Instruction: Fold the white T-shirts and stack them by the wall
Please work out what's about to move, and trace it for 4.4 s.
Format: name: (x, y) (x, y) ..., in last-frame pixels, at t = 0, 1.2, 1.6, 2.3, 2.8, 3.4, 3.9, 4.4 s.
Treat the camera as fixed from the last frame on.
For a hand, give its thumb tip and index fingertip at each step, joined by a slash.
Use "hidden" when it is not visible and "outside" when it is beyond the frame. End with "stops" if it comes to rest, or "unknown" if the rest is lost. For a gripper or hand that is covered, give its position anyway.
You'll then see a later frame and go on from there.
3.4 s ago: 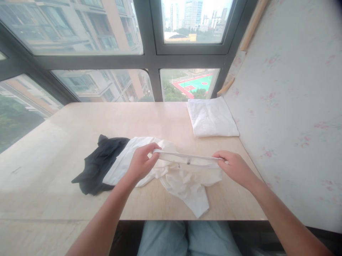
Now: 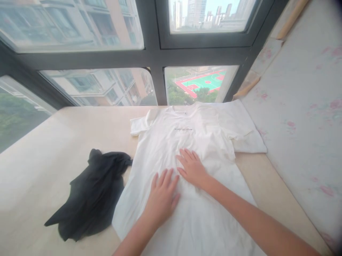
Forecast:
white STAY ACTIVE T-shirt: (182, 178) (192, 181) (191, 181) (187, 175) (185, 174) (189, 176) (192, 181) (194, 181)
left hand: (174, 192)/(178, 176) (132, 214)/(128, 201) (135, 245)/(138, 236) outside/(119, 231) unknown
right hand: (180, 166)/(177, 155) (191, 167)/(186, 158) (190, 166)/(186, 158) (209, 174)/(202, 167) outside/(274, 243) (296, 245)/(286, 237) (307, 247)/(301, 238) (300, 243)/(295, 235)

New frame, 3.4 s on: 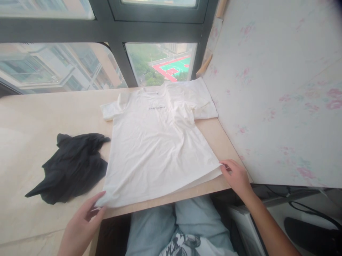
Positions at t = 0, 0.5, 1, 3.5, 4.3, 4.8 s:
white STAY ACTIVE T-shirt: (157, 142) (160, 144) (163, 144) hidden (159, 144) (160, 153)
left hand: (107, 205)/(105, 195) (108, 208)/(111, 192) (112, 201)/(115, 190) unknown
right hand: (223, 166)/(219, 165) (228, 165)/(227, 163) (225, 164)/(225, 162) unknown

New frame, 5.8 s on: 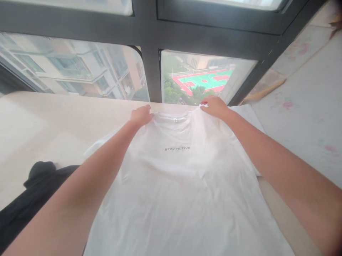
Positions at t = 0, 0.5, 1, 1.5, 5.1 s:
white STAY ACTIVE T-shirt: (179, 196) (179, 190) (176, 184) (176, 183) (173, 197)
left hand: (154, 115)/(151, 111) (154, 111)/(154, 109) (166, 121)/(167, 114) (185, 137)/(179, 126) unknown
right hand: (203, 107)/(202, 106) (209, 106)/(211, 107) (230, 112)/(233, 111) (246, 117)/(245, 119) (197, 101)/(201, 99)

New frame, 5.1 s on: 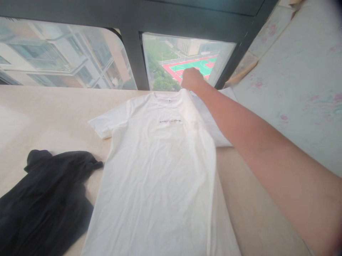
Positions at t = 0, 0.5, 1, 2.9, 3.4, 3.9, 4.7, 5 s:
white STAY ACTIVE T-shirt: (165, 174) (162, 175) (153, 181) (165, 181) (164, 182) (168, 179) (161, 179) (159, 180)
right hand: (179, 87)/(183, 85) (163, 105)/(167, 99) (177, 137)/(170, 132) (145, 111)/(146, 110) (119, 106)/(126, 104) (130, 106)/(135, 109) (146, 114)/(144, 111) (144, 122)/(139, 119)

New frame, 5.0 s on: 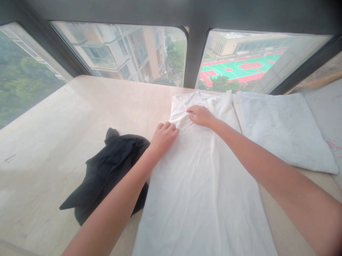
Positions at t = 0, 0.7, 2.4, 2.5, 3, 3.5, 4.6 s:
white STAY ACTIVE T-shirt: (203, 178) (203, 177) (209, 176) (208, 175) (217, 175) (218, 177) (218, 178)
right hand: (191, 117)/(186, 113) (197, 120)/(194, 123) (173, 98)/(174, 95) (176, 95)/(176, 92) (210, 100)/(209, 99) (223, 117)/(219, 107) (209, 158)/(209, 143)

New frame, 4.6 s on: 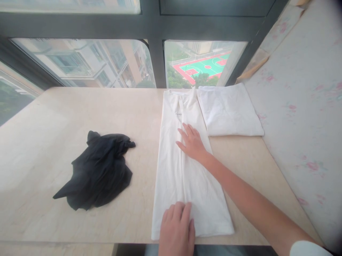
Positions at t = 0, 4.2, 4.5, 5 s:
white STAY ACTIVE T-shirt: (186, 156) (184, 152) (182, 149) (182, 149)
right hand: (177, 143)/(178, 131) (172, 94)/(171, 94) (173, 101)/(171, 94) (199, 193)/(194, 179)

